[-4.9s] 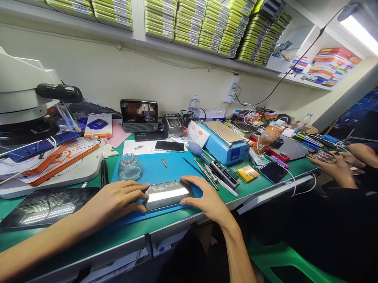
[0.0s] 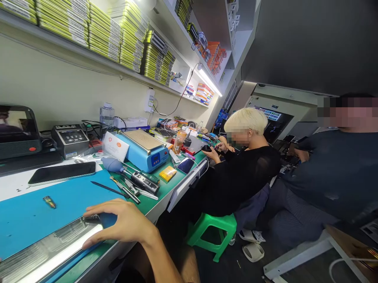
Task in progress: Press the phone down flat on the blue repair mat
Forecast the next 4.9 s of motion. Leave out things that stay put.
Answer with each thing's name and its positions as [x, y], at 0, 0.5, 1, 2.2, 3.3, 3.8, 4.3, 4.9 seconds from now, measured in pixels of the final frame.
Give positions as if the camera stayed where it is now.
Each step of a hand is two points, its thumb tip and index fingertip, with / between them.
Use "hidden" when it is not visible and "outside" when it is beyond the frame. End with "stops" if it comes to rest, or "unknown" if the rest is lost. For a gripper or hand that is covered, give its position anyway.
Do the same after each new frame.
black smartphone with glossy screen: [50, 253] [40, 252] [44, 250] [46, 249] [79, 234] [70, 235] [44, 258] [49, 252]
right hand: [75, 251]/[78, 216] [75, 244]/[78, 213] [75, 244]/[77, 211] [76, 246]/[74, 215] [59, 268]/[67, 238] [46, 254]/[63, 237] [40, 278]/[56, 251] outside

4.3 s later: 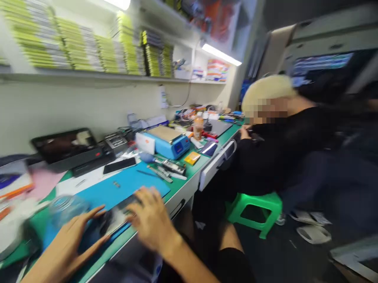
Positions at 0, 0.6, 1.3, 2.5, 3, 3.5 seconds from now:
black smartphone with glossy screen: [121, 215] [122, 211] [119, 212] [121, 212] [130, 205] [131, 206]
left hand: [107, 232]/[104, 208] [100, 235]/[97, 207] [102, 236]/[98, 208] [99, 238]/[98, 213] unknown
right hand: [122, 222]/[126, 211] [82, 256]/[93, 224] [112, 226]/[115, 212] [131, 206]/[133, 198] [137, 203]/[141, 201] [144, 205]/[149, 194]

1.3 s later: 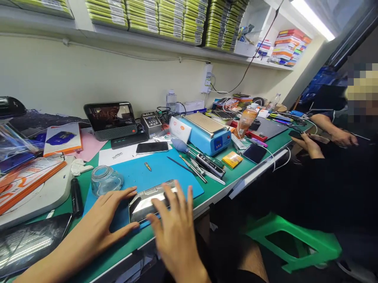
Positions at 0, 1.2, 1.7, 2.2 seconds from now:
black smartphone with glossy screen: [152, 201] [154, 201] [161, 194] [162, 196]
right hand: [146, 217]/[149, 200] [166, 200]/[167, 191] [168, 194]/[172, 193] [177, 201]/[183, 191]

